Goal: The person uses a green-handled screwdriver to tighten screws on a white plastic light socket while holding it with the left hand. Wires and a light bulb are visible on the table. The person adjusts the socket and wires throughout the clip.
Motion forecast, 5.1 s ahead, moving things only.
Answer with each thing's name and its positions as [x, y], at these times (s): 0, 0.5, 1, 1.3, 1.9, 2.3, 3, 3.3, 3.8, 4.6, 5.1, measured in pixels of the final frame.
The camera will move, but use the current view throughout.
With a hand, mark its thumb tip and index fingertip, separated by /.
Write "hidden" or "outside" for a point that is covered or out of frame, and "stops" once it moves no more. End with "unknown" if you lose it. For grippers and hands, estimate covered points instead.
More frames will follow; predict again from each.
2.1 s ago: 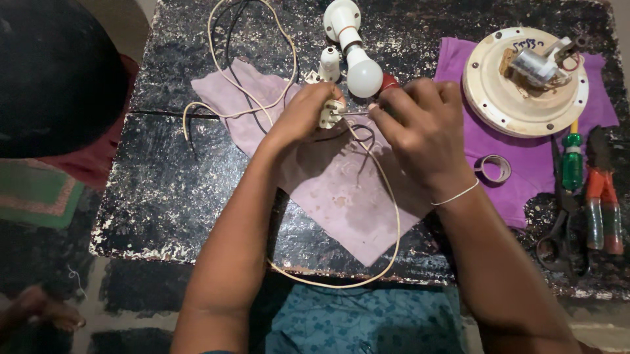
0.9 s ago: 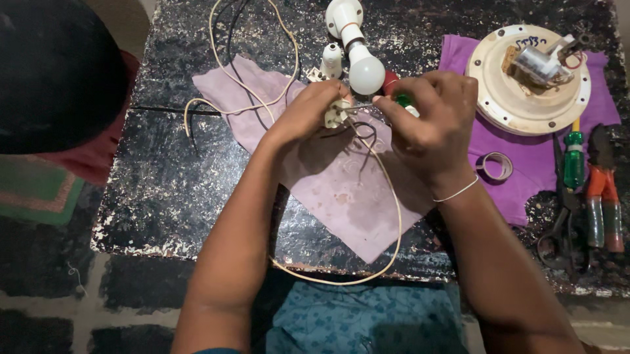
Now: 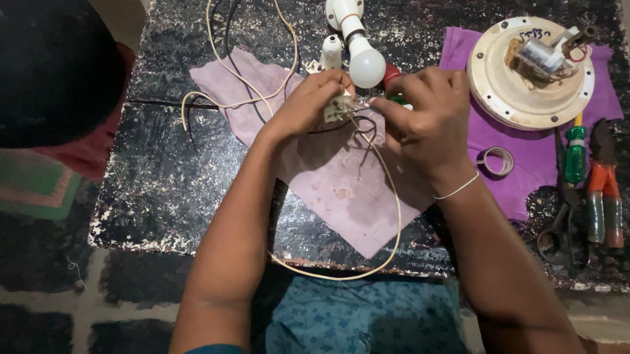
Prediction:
green-handled screwdriver with thin metal shaft: [392, 100] [393, 100] [397, 97] [377, 101] [387, 94] [380, 96] [372, 102] [370, 103] [369, 104] [376, 102] [378, 100]
white plug base with metal terminals: [339, 108] [340, 114] [336, 105] [325, 90] [325, 89] [326, 89] [327, 87] [328, 88] [327, 89] [330, 91] [324, 91]
left hand: [338, 87]/[349, 98] [344, 94]/[351, 104] [335, 81]/[342, 97] [320, 68]/[337, 76] [320, 67]/[337, 76] [321, 66]/[339, 75] [322, 66]/[339, 75] [321, 67]/[339, 75] [322, 67]/[339, 74] [326, 71]/[336, 80] [317, 68]/[332, 78]
right hand: [388, 120]/[376, 105] [389, 118]/[380, 105] [391, 110]/[382, 103] [375, 110]/[371, 99] [384, 105]/[377, 92] [379, 105]/[378, 95] [375, 105]/[381, 104] [374, 107]/[378, 104] [373, 107]/[378, 105] [378, 106]/[371, 98] [382, 105]/[373, 101]

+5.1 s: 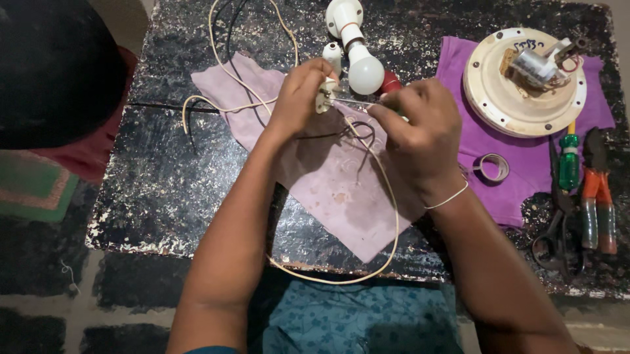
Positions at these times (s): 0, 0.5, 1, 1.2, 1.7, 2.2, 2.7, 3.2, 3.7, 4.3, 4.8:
green-handled screwdriver with thin metal shaft: [379, 105] [374, 107] [396, 119] [398, 113] [393, 115] [373, 143] [364, 171] [448, 96] [420, 97] [390, 107] [398, 132]
white plug base with metal terminals: [326, 95] [325, 94] [356, 96] [363, 98] [346, 130] [337, 133] stops
white plastic plug cover: hidden hidden [350, 87] [357, 90] [344, 87] [316, 83] [328, 86] [320, 84] [269, 91] [262, 87] [290, 101]
left hand: [318, 73]/[333, 83] [318, 70]/[332, 81] [348, 82]/[358, 79] [357, 90]/[361, 78] [335, 78]/[346, 79] [330, 75]/[325, 68] [335, 106]/[334, 102] [327, 89]/[325, 82] [289, 119]/[280, 95] [275, 119]/[275, 81] [295, 82]/[300, 88]
right hand: [382, 111]/[374, 106] [379, 117]/[379, 103] [363, 116]/[363, 105] [363, 115]/[364, 110] [365, 122]/[363, 123] [363, 153]/[356, 151] [366, 183]/[364, 174] [433, 105]/[446, 102] [400, 124]/[418, 109] [398, 134]/[403, 115] [387, 146]/[408, 141]

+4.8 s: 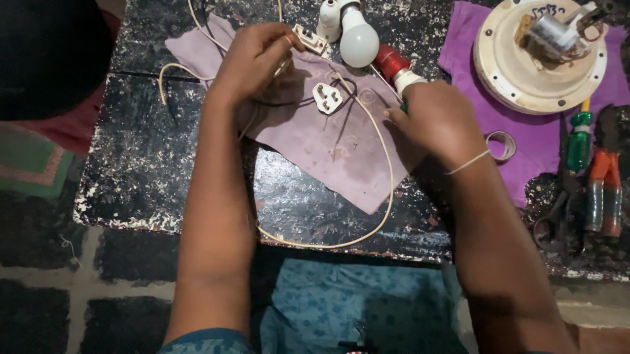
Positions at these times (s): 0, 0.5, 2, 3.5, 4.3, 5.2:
white plug base with metal terminals: [328, 97] [328, 97] [342, 81] [324, 29] [327, 27] [334, 30]
left hand: [287, 42]/[294, 50] [304, 68]/[299, 68] [324, 97]/[331, 77] [304, 2]/[332, 16] [308, 1]/[336, 23] [316, 16]/[336, 28]
right hand: [387, 116]/[410, 110] [388, 117]/[407, 109] [361, 84]/[362, 78] [359, 74]/[356, 51] [355, 73]/[350, 45] [358, 75]/[353, 42]

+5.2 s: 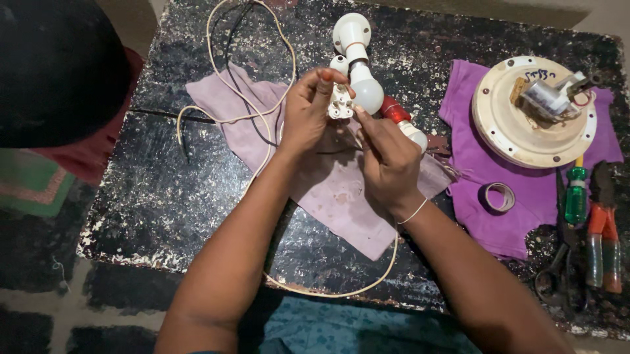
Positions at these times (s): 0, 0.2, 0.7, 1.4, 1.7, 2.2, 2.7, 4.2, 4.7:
green-handled screwdriver with thin metal shaft: hidden hidden [397, 166] [395, 165] [420, 125] [413, 103] [415, 103] [417, 109] [406, 112]
white plug base with metal terminals: [341, 103] [334, 98] [326, 95] [336, 98] [339, 100] [348, 108] [347, 109] [351, 114] [342, 118]
left hand: [324, 76]/[342, 85] [328, 72]/[338, 78] [311, 68]/[322, 72] [319, 66]/[341, 78] [328, 66]/[346, 80] [341, 76]/[357, 90] [343, 74]/[357, 92] [354, 82]/[359, 97] [340, 79]/[349, 98]
right hand: [361, 131]/[357, 105] [360, 133]/[371, 114] [470, 94]/[474, 105] [413, 184]/[412, 169] [433, 124]/[436, 110] [447, 98]/[454, 81] [451, 99]/[458, 83] [436, 95]/[446, 92] [415, 115]/[421, 105]

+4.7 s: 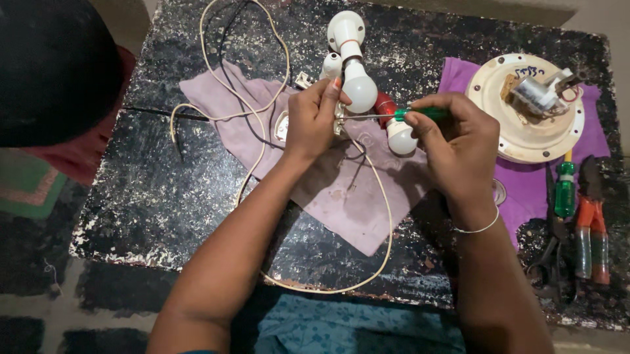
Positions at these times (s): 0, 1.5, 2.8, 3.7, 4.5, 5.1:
green-handled screwdriver with thin metal shaft: [402, 115] [389, 108] [407, 116] [380, 108] [408, 111] [406, 112]
white plug base with metal terminals: [338, 120] [331, 109] [334, 109] [340, 117] [332, 105] [333, 106]
left hand: [335, 82]/[344, 100] [321, 74]/[340, 91] [327, 74]/[344, 94] [338, 83]/[352, 101] [323, 72]/[342, 88] [324, 71]/[343, 89]
right hand: [410, 118]/[416, 107] [409, 116]/[398, 111] [424, 110]/[446, 102] [399, 124]/[389, 119] [436, 104]/[454, 100] [433, 103]/[451, 99]

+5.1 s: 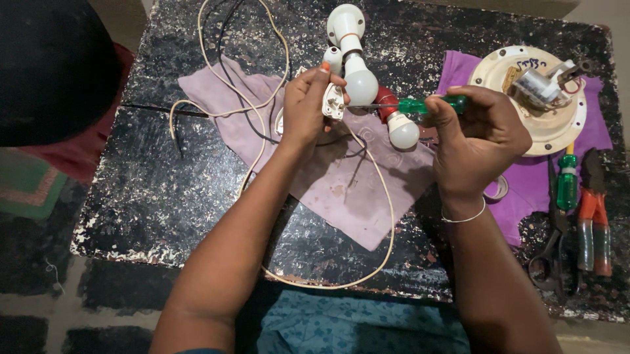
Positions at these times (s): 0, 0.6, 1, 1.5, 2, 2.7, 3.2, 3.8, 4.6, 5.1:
green-handled screwdriver with thin metal shaft: [408, 105] [408, 105] [406, 105] [408, 106] [409, 104] [408, 105] [403, 106] [394, 99] [405, 105] [404, 103]
white plug base with metal terminals: [333, 101] [334, 102] [334, 102] [335, 103] [335, 105] [348, 105] [338, 105] [325, 99] [331, 101] [332, 102]
left hand: [323, 65]/[342, 84] [324, 65]/[343, 83] [324, 64]/[343, 83] [326, 66]/[345, 85] [327, 69]/[346, 87] [352, 80]/[363, 72] [339, 73]/[364, 81] [323, 66]/[350, 78] [326, 67]/[352, 81] [327, 70]/[353, 83]
right hand: [435, 96]/[453, 91] [433, 95]/[452, 93] [433, 95]/[451, 93] [436, 97]/[452, 94] [438, 93]/[451, 86] [431, 98]/[444, 92] [420, 103]/[432, 89] [424, 99]/[440, 69] [437, 105]/[458, 101] [435, 100]/[454, 92]

